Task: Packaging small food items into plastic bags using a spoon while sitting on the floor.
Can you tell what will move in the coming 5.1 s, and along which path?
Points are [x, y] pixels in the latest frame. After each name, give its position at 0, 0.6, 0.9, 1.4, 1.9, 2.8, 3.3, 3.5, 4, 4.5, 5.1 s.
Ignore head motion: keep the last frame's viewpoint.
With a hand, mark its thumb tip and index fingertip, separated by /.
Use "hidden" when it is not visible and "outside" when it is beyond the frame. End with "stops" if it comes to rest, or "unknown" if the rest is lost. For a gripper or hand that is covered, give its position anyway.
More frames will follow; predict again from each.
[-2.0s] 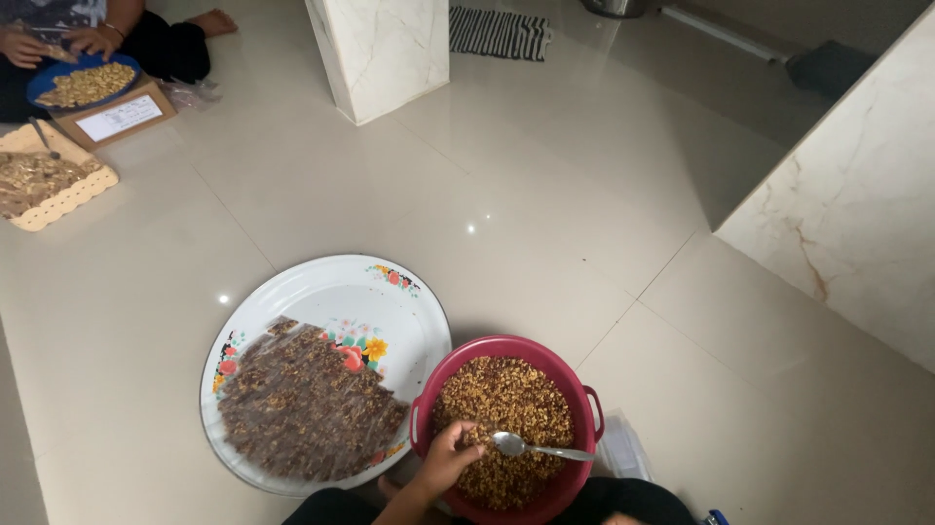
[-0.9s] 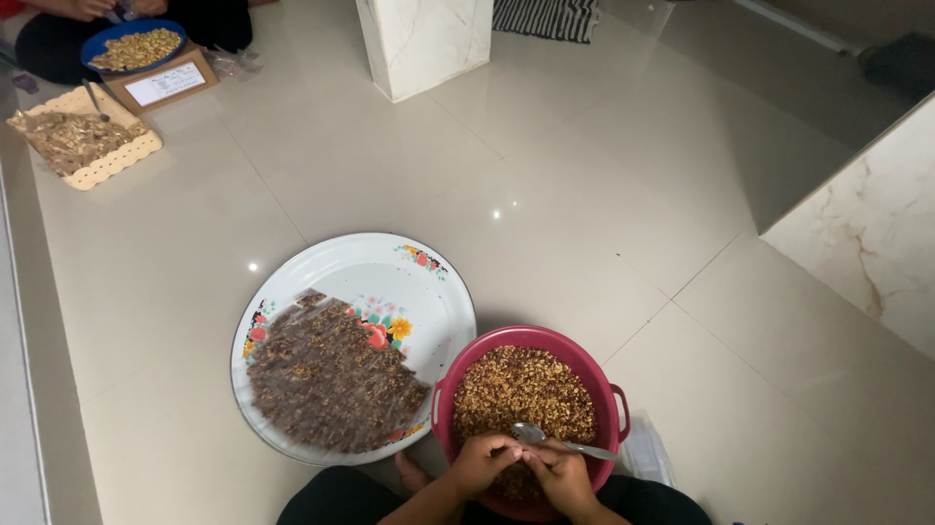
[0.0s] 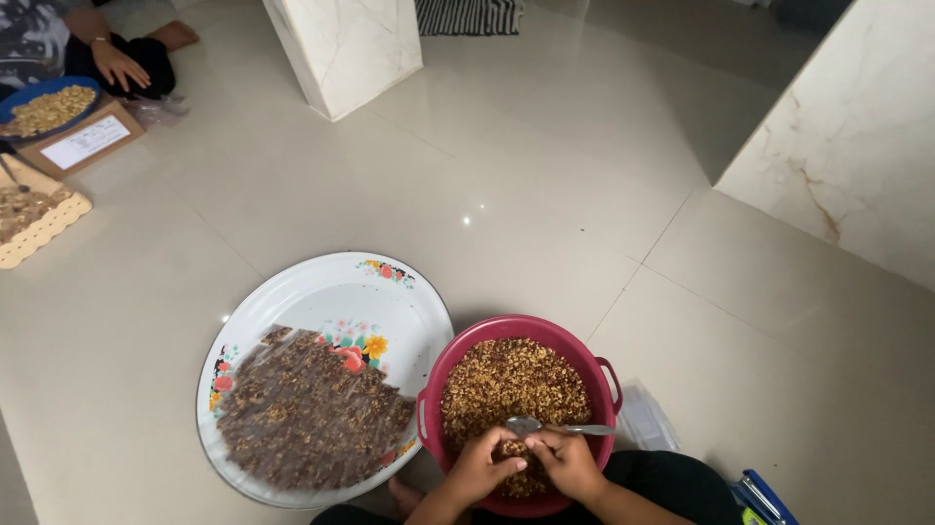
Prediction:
left hand: [522, 460]/[515, 436] [522, 458]/[522, 443] [523, 468]/[517, 454] [510, 466]/[511, 451] [519, 465]/[517, 456] [515, 466]/[518, 456] [523, 460]/[527, 437] [521, 455]/[524, 445] [514, 445]/[516, 441] stops
right hand: [530, 445]/[522, 441] [528, 436]/[519, 429] [530, 438]/[523, 439] [527, 439]/[522, 438] [528, 442]/[519, 440] [526, 449]/[512, 445] [525, 446]/[513, 425] [522, 448]/[510, 428] [524, 448]/[515, 431] [523, 447]/[524, 446] [528, 446]/[526, 446]

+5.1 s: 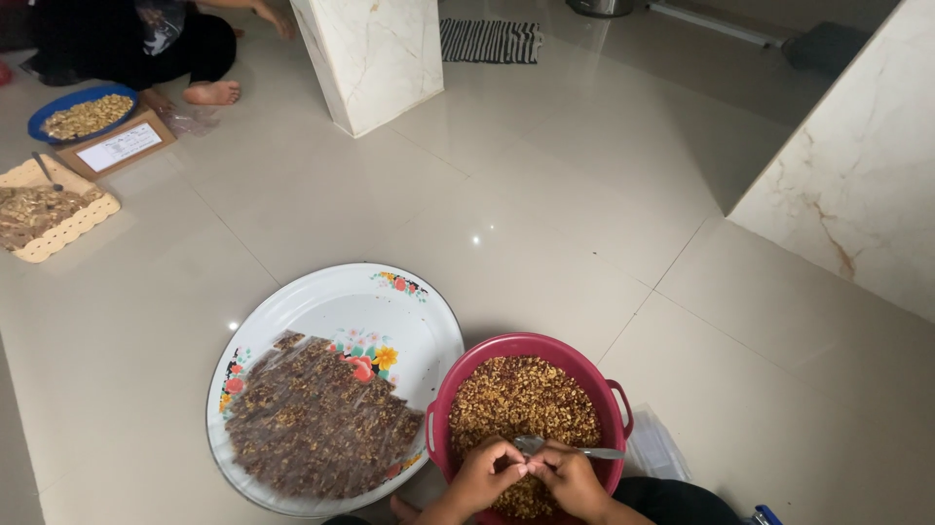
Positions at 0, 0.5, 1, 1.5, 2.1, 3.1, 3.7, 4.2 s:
left hand: [520, 470]/[518, 465] [519, 464]/[521, 460] [517, 462]/[517, 460] [526, 477]/[526, 463] [525, 489]/[531, 463] [525, 494]/[527, 479] [530, 478]/[533, 458] [523, 472]/[524, 469]
right hand: [531, 469]/[529, 470] [529, 472]/[526, 472] [524, 490]/[523, 468] [529, 468]/[531, 470] [529, 469]/[531, 471] [532, 463]/[534, 463] [531, 468]/[520, 459] [532, 471]/[530, 466]

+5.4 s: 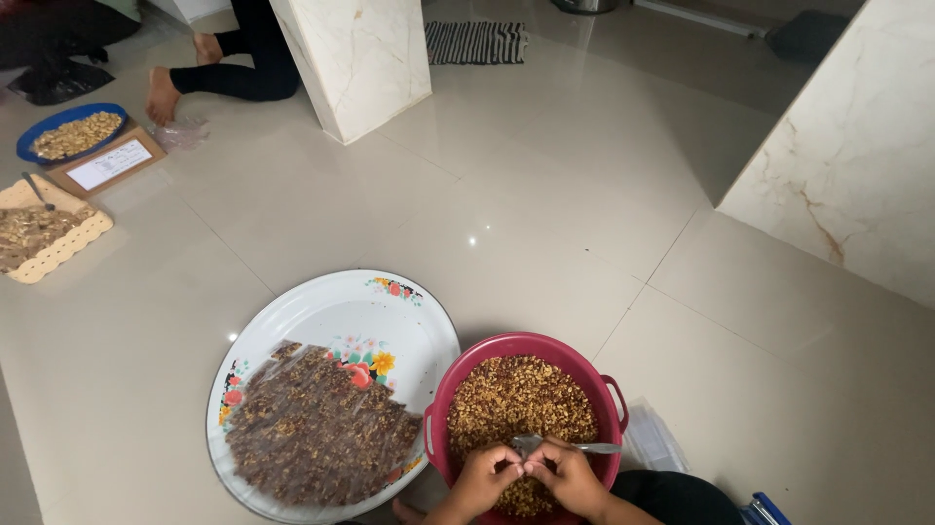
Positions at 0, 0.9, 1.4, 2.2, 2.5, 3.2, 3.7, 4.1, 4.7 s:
left hand: [519, 471]/[519, 468] [518, 469]/[521, 464] [522, 481]/[523, 452] [526, 489]/[523, 470] [519, 488]/[524, 463] [523, 490]/[524, 473] [520, 486]/[521, 473] [523, 475]/[526, 455] [519, 466]/[518, 462]
right hand: [528, 469]/[530, 470] [526, 468]/[530, 469] [527, 463]/[531, 466] [530, 459]/[531, 460] [529, 462]/[530, 462] [526, 472]/[519, 464] [529, 465]/[515, 453] [525, 465]/[512, 452] [528, 465]/[523, 460]

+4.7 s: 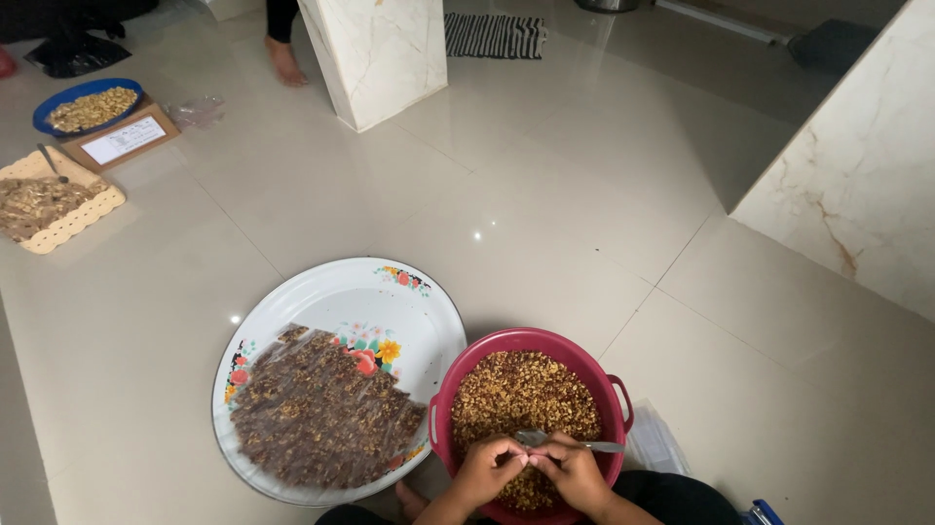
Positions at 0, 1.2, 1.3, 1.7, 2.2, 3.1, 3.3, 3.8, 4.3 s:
left hand: [525, 462]/[524, 458] [522, 456]/[519, 456] [523, 459]/[520, 457] [516, 464]/[521, 459] [515, 456]/[515, 451] [514, 461]/[516, 457] [507, 454]/[510, 449] [502, 452]/[505, 444] [519, 464]/[520, 446]
right hand: [533, 461]/[529, 457] [527, 477]/[520, 453] [531, 476]/[519, 449] [528, 486]/[522, 476] [526, 488]/[523, 479] [525, 486]/[514, 475] [526, 480]/[525, 485] [526, 479]/[529, 484] [527, 490]/[517, 474]

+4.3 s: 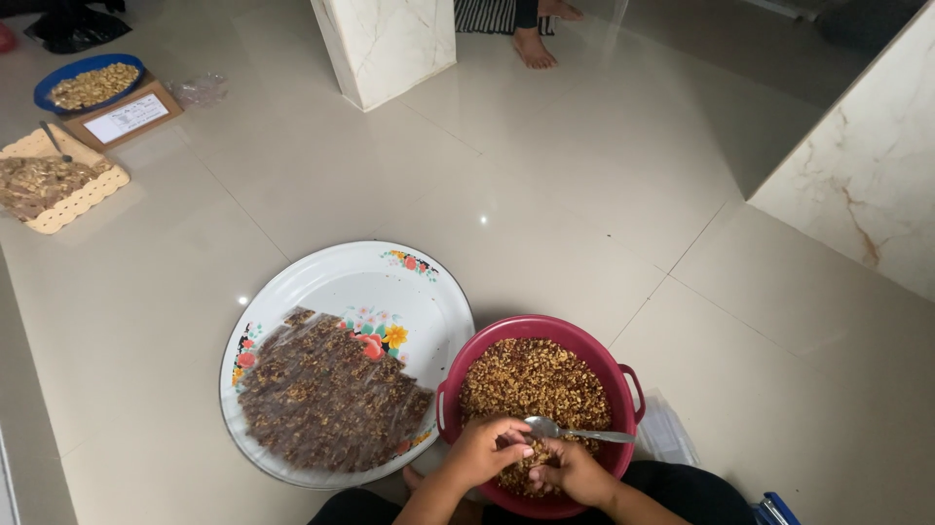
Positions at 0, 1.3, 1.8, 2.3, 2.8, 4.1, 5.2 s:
small plastic bag filled with nuts: [535, 455] [531, 454] [533, 463] [522, 452] [410, 393] [415, 402] [420, 391]
empty clear plastic bag: hidden hidden hidden hidden hidden [672, 422] [532, 477]
left hand: [527, 449]/[528, 431] [520, 451]/[523, 445] [518, 452]/[520, 445] [504, 439]/[507, 429] [397, 398]/[397, 381] [402, 424]/[405, 393] [520, 441]/[523, 432]
right hand: [534, 475]/[524, 458] [532, 463]/[527, 450] [533, 477]/[529, 466] [535, 475]/[533, 460] [693, 388]/[701, 383] [700, 435]/[695, 432] [556, 476]/[554, 484]

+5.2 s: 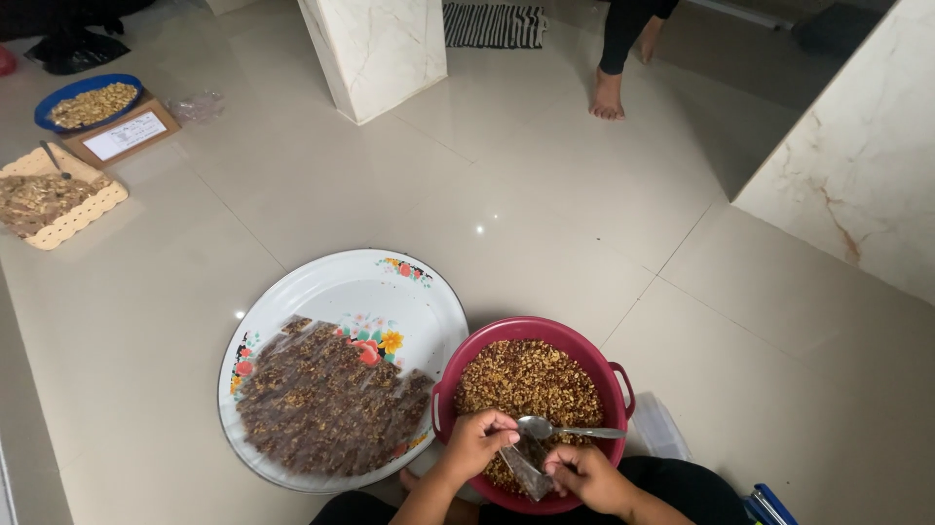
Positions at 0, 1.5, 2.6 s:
empty clear plastic bag: [526, 472] [535, 469] [476, 442]
left hand: [514, 438]/[516, 429] [536, 456]/[548, 454] [486, 457]/[493, 434]
right hand: [550, 472]/[548, 480] [542, 481]/[543, 479] [610, 383]/[608, 376]

